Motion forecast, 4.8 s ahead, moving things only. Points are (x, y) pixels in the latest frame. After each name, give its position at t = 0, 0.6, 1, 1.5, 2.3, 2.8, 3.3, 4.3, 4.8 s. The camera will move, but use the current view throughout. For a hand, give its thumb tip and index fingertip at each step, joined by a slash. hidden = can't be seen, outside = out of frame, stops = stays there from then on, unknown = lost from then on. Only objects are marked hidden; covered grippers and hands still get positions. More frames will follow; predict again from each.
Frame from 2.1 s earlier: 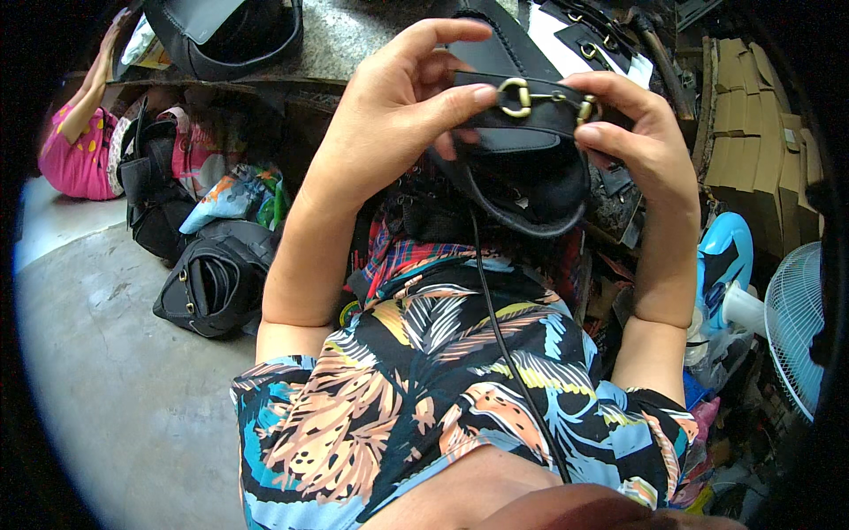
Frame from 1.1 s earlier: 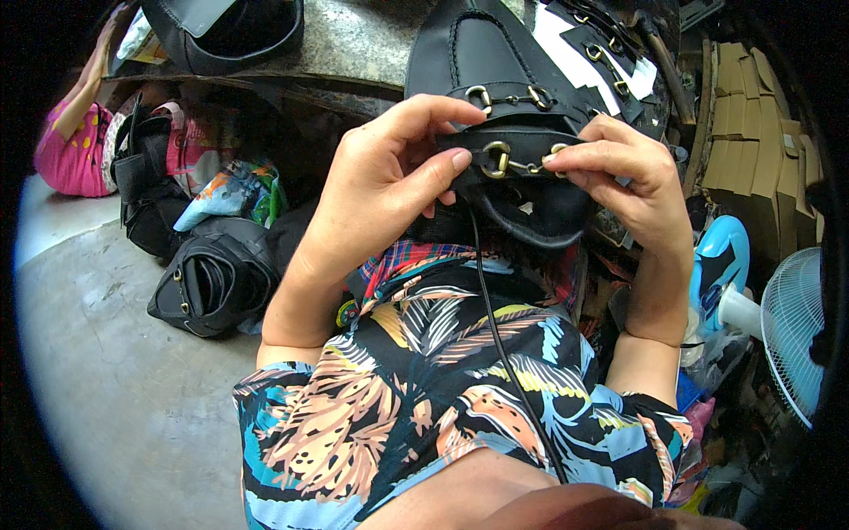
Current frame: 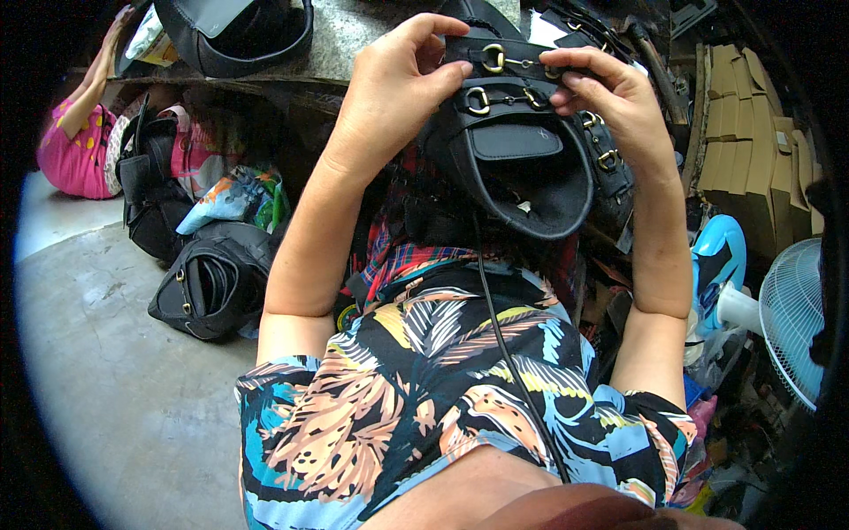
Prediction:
black leather strap with brass horsebit buckle: (520, 61) (511, 68) (511, 61) (577, 13) hidden hidden hidden hidden hidden
black loafer upper with brass buckle: (507, 126) (507, 126) (507, 126) (507, 126) (497, 119) (491, 108) (470, 112) (484, 111) (492, 115)
left hand: (466, 67)/(462, 35) (467, 92)/(457, 47) (460, 77)/(454, 35) (397, 110)/(397, 86) (464, 86)/(465, 59) (377, 82)/(392, 18) (386, 95)/(399, 63) (396, 84)/(413, 58) (407, 85)/(425, 53)
right hand: (566, 75)/(543, 56) (555, 83)/(535, 65) (558, 74)/(539, 53) (624, 29)/(610, 7) (516, 109)/(499, 62) (590, 63)/(545, 58) (563, 88)/(530, 65) (570, 96)/(542, 69) (577, 103)/(537, 76)

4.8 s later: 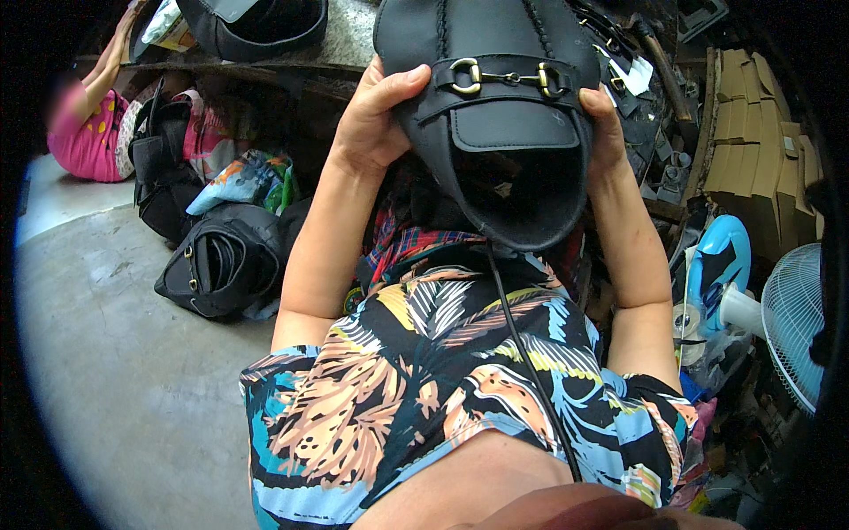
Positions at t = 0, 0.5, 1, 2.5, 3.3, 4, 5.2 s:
black loafer upper with brass buckle: (501, 103) (515, 100) (494, 104) (489, 101) (493, 93) (503, 86) (462, 74)
left hand: (420, 71)/(438, 42) (442, 71)/(453, 42) (405, 78)/(431, 47) (418, 70)/(442, 31) (416, 72)/(438, 28) (424, 51)/(436, 24) (420, 124)/(433, 114)
right hand: (583, 94)/(546, 68) (593, 92)/(550, 62) (577, 96)/(544, 65) (576, 108)/(538, 63) (569, 87)/(542, 59) (588, 83)/(552, 56) (661, 66)/(672, 58)

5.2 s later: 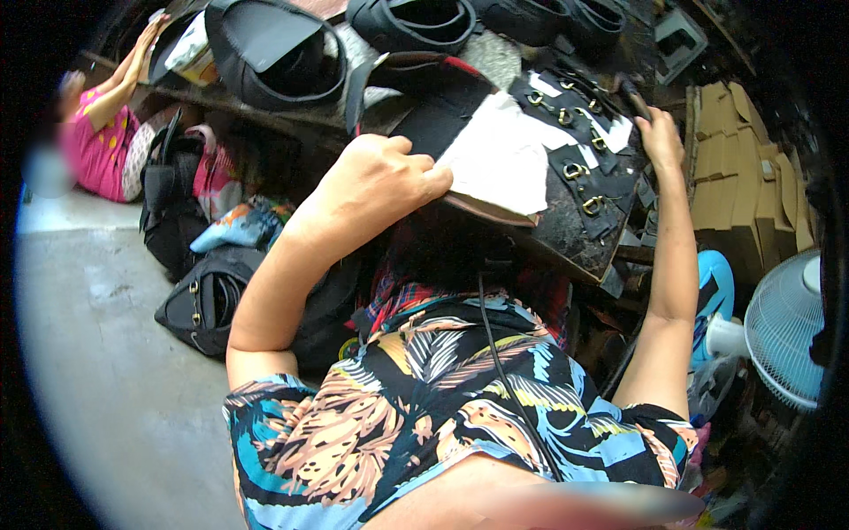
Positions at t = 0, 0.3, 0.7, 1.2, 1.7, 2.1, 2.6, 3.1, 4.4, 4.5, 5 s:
black loafer upper with brass buckle: (458, 139) (438, 158) (443, 148) (443, 139) (450, 132) (463, 131) (482, 120) (479, 132) (486, 125) (491, 115) (494, 109)
wooden-handled hammer: (639, 106) (648, 75) (516, 96) (554, 88) (517, 123) (540, 104) (602, 78) (518, 94) (540, 115) (495, 117) (510, 130)
left hand: (420, 185)/(432, 177) (412, 206)/(413, 201) (423, 195)/(422, 192) (425, 185)/(423, 184) (429, 181)/(445, 168) (407, 147)/(406, 149) (428, 152)/(433, 148) (414, 153)/(413, 156) (426, 141)/(428, 143) stops
right hand: (638, 116)/(648, 106) (649, 99)/(647, 71) (532, 114)/(522, 74) (536, 122)/(530, 79) (527, 143)/(525, 107) (554, 129)/(550, 89) (620, 124)/(623, 64) (529, 127)/(522, 80) (522, 142)/(520, 108) (504, 138)/(501, 107) (525, 149)/(523, 113)

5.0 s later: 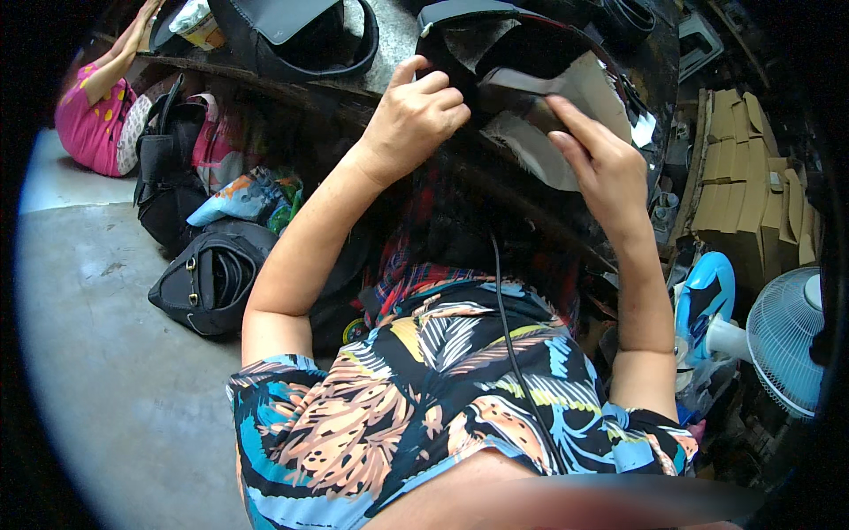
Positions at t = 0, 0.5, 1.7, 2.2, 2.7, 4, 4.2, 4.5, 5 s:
black leather strap with brass horsebit buckle: hidden hidden hidden hidden hidden hidden (600, 63) (642, 87) (610, 152)
black loafer upper with brass buckle: (528, 90) (538, 79) (510, 117) (554, 111) (468, 14) stops
plain black loafer upper: (295, 26) (295, 26) (295, 26) (295, 26) (295, 26) (544, 120) (543, 138) (539, 144) (540, 150)
wooden-handled hammer: (547, 113) (634, 125) (668, 141) stops
left hand: (451, 113)/(454, 115) (484, 121)/(497, 111) (436, 107)/(447, 75) (510, 103)/(511, 49) outside (513, 253)/(516, 244) (512, 266)/(507, 265) (527, 260)/(527, 256) (460, 138)/(444, 113)
right hand: (558, 134)/(559, 98) (636, 146)/(641, 113) (594, 118)/(570, 88) (623, 139)/(599, 101) (519, 75)/(531, 14) (590, 89)/(591, 79) (605, 77)/(604, 74) (645, 90)/(642, 77) (610, 143)/(605, 132)

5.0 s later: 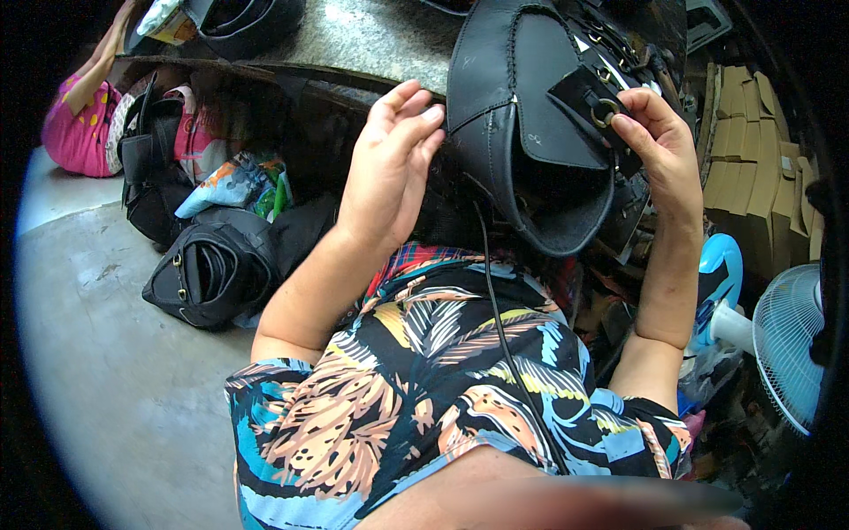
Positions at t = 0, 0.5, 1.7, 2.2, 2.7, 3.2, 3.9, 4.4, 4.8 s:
black leather strap with brass horsebit buckle: (613, 126) (623, 121) (583, 117) (601, 115) (593, 114) (590, 96) (609, 128) (608, 130) (603, 135)
plain black loafer upper: (533, 122) (551, 131) (523, 153) stops
blue-handled scissors: hidden hidden hidden hidden (715, 295) (715, 295) (696, 243) (665, 221) (664, 223)
left hand: (439, 112)/(424, 84) (507, 104)/(524, 99) (548, 93)/(551, 75) (581, 95)/(582, 63) (580, 61)/(593, 50) (596, 65)/(599, 38) (627, 109)/(630, 85) (627, 113)/(627, 91) (622, 119)/(627, 101)
right hand: (613, 116)/(607, 103) (621, 118)/(614, 102) (577, 125)/(579, 98) (594, 122)/(594, 107) (649, 203)/(655, 171) (693, 311)/(697, 324) (671, 274)/(690, 245) (651, 270)/(663, 241) (652, 277)/(663, 247)

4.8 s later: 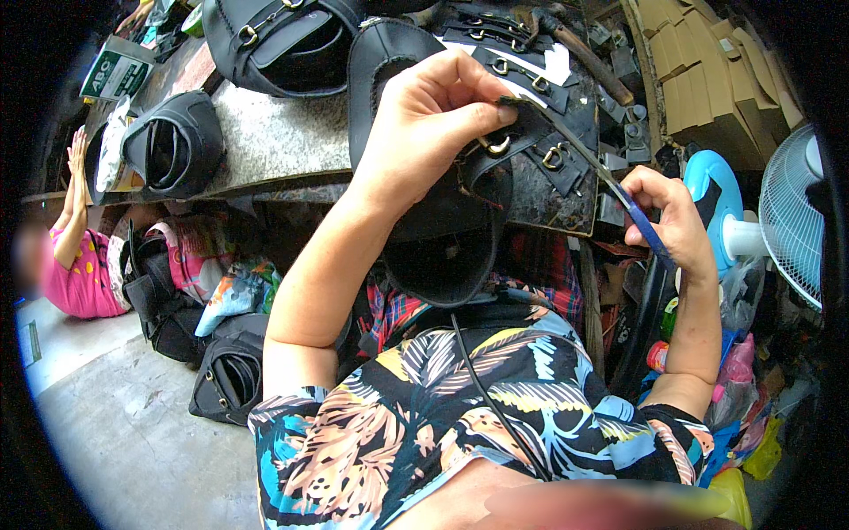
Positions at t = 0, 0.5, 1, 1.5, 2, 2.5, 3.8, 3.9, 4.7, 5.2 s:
black leather strap with brass horsebit buckle: (494, 142) (490, 149) (481, 124) (509, 101) (487, 135) (472, 128) (477, 163) (476, 165) (475, 133) (481, 147)
blue-handled scissors: (613, 183) (606, 193) (695, 178) (709, 219) hidden hidden hidden hidden hidden hidden
left hand: (506, 115)/(500, 96) (504, 119)/(501, 102) (466, 74)/(473, 51) (456, 62)/(459, 56) (438, 109)/(439, 91) (424, 147)/(417, 133) (441, 167)/(424, 106) (439, 165)/(425, 105) (429, 137)/(421, 88) (442, 128)/(450, 114)
right hand: (618, 244)/(625, 205) (601, 242)/(615, 218) (688, 187)/(691, 201) (721, 221)/(730, 223) (471, 145)/(466, 122) (488, 136)/(470, 118) (502, 165)/(481, 143) (501, 165)/(484, 143) (494, 146)/(481, 107) (492, 111)/(471, 88)

